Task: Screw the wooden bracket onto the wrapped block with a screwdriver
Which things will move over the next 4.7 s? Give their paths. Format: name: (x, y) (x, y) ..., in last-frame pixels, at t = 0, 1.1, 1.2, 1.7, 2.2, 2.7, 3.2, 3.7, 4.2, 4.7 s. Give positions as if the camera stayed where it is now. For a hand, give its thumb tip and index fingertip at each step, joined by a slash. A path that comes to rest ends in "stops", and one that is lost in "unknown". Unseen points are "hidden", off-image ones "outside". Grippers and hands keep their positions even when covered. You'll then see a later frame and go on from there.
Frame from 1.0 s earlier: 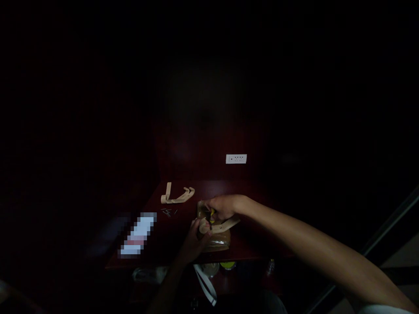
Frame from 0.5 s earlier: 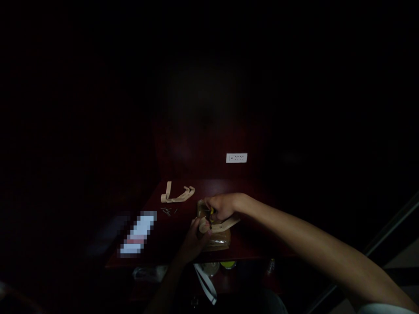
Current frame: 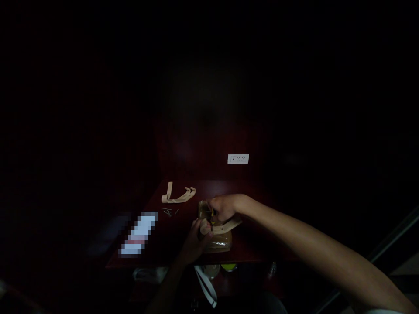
yellow and black screwdriver: (212, 215) (210, 216) (211, 216) (213, 217) (213, 211) (213, 211) (213, 214) (214, 212) (221, 204) (223, 204)
left hand: (211, 232)/(210, 224) (210, 233)/(208, 220) (210, 233)/(209, 221) (210, 233)/(209, 223) (210, 233)/(209, 222) (210, 233)/(210, 224) (210, 233)/(210, 222) (211, 232)/(210, 218) (221, 227)/(220, 214) (218, 209)/(219, 204)
right hand: (215, 222)/(212, 216) (214, 222)/(213, 218) (214, 222)/(214, 218) (216, 222)/(209, 216) (210, 215)/(206, 207) (216, 209)/(210, 202) (218, 209)/(210, 204) (218, 209)/(210, 207) (225, 200)/(219, 199) (228, 202)/(222, 200)

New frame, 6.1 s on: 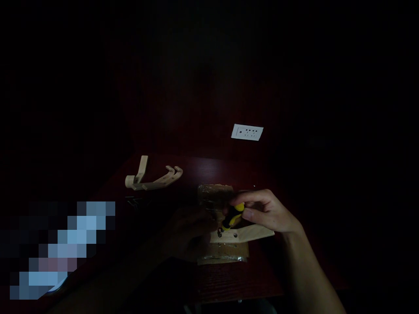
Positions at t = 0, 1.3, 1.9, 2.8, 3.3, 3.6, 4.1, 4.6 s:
left hand: (204, 234)/(221, 229) (207, 232)/(221, 219) (207, 233)/(223, 220) (211, 241)/(223, 223) stops
right hand: (241, 214)/(227, 204) (245, 218)/(235, 207) (246, 219)/(236, 212) (245, 223)/(238, 216) (245, 220)/(237, 212) (245, 218)/(238, 209) stops

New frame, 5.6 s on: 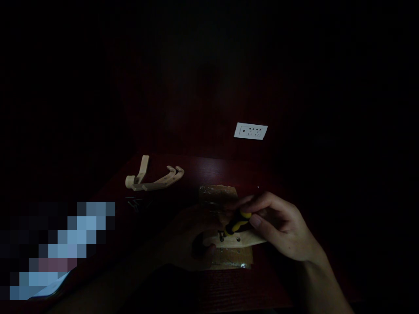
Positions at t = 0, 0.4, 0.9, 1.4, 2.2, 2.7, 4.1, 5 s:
right hand: (253, 222)/(246, 214) (252, 225)/(247, 216) (252, 229)/(250, 218) stops

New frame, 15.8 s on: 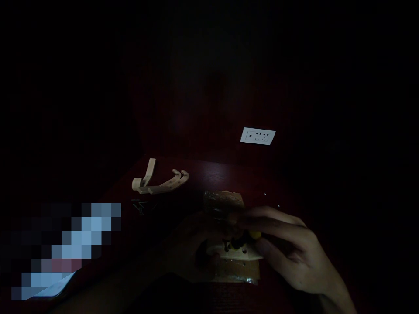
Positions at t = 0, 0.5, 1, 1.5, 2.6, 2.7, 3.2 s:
yellow and black screwdriver: (246, 236) (246, 234) (245, 235) (244, 234) (248, 231) (252, 226) (291, 218)
left hand: (217, 256)/(230, 234) (216, 256)/(231, 235) (215, 255)/(230, 235) (217, 257)/(229, 236) (215, 256)/(225, 239) (216, 257)/(221, 246) (209, 260)/(210, 235)
right hand: (257, 244)/(241, 228) (258, 241)/(237, 219) (259, 240)/(236, 225) (255, 240)/(236, 222) (247, 240)/(236, 217) (252, 237)/(241, 213) (306, 223)/(296, 208)

